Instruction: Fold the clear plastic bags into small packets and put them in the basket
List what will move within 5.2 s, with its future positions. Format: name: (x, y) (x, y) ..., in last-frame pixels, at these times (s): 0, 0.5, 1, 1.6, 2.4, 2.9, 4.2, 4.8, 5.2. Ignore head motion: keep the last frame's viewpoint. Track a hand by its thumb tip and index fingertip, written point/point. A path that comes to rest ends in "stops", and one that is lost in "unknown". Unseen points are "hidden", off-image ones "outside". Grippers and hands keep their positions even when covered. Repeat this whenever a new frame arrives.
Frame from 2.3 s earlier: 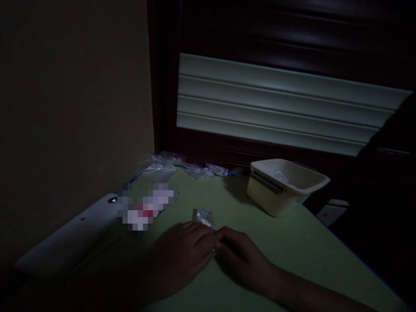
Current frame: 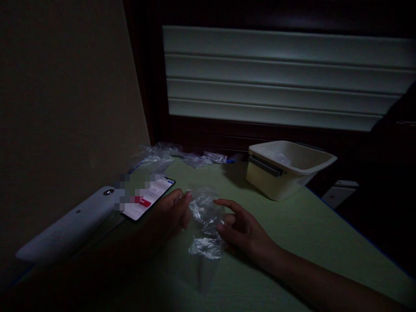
clear plastic bag: (205, 230) (209, 222) (199, 217) (202, 221) (213, 225) (214, 225) (219, 230) stops
right hand: (215, 225)/(213, 206) (239, 195)/(242, 194) (212, 258)/(203, 236) (219, 217)/(217, 231) (250, 201)/(234, 200) (231, 199)/(235, 208) (243, 199)/(239, 195) (225, 234)/(218, 212) (234, 219)/(225, 205)

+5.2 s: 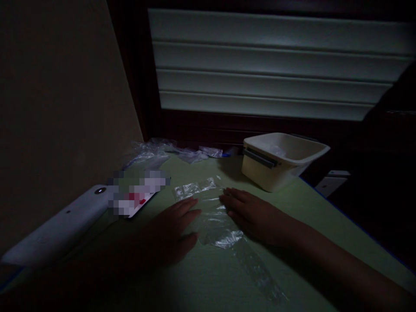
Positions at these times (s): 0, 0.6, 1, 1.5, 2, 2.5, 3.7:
clear plastic bag: (214, 224) (212, 225) (212, 225) (214, 227) (219, 227) (216, 220) (223, 219)
left hand: (191, 233)/(202, 213) (201, 238)/(202, 211) (200, 224)/(206, 223) (209, 249)/(204, 227) (193, 223)/(201, 206) (194, 231)/(196, 204) (197, 242)/(194, 204)
right hand: (230, 212)/(220, 199) (225, 218)/(215, 208) (225, 219)/(215, 208) (225, 219)/(215, 207) (232, 210)/(218, 193) (223, 231)/(218, 202) (232, 201)/(228, 184)

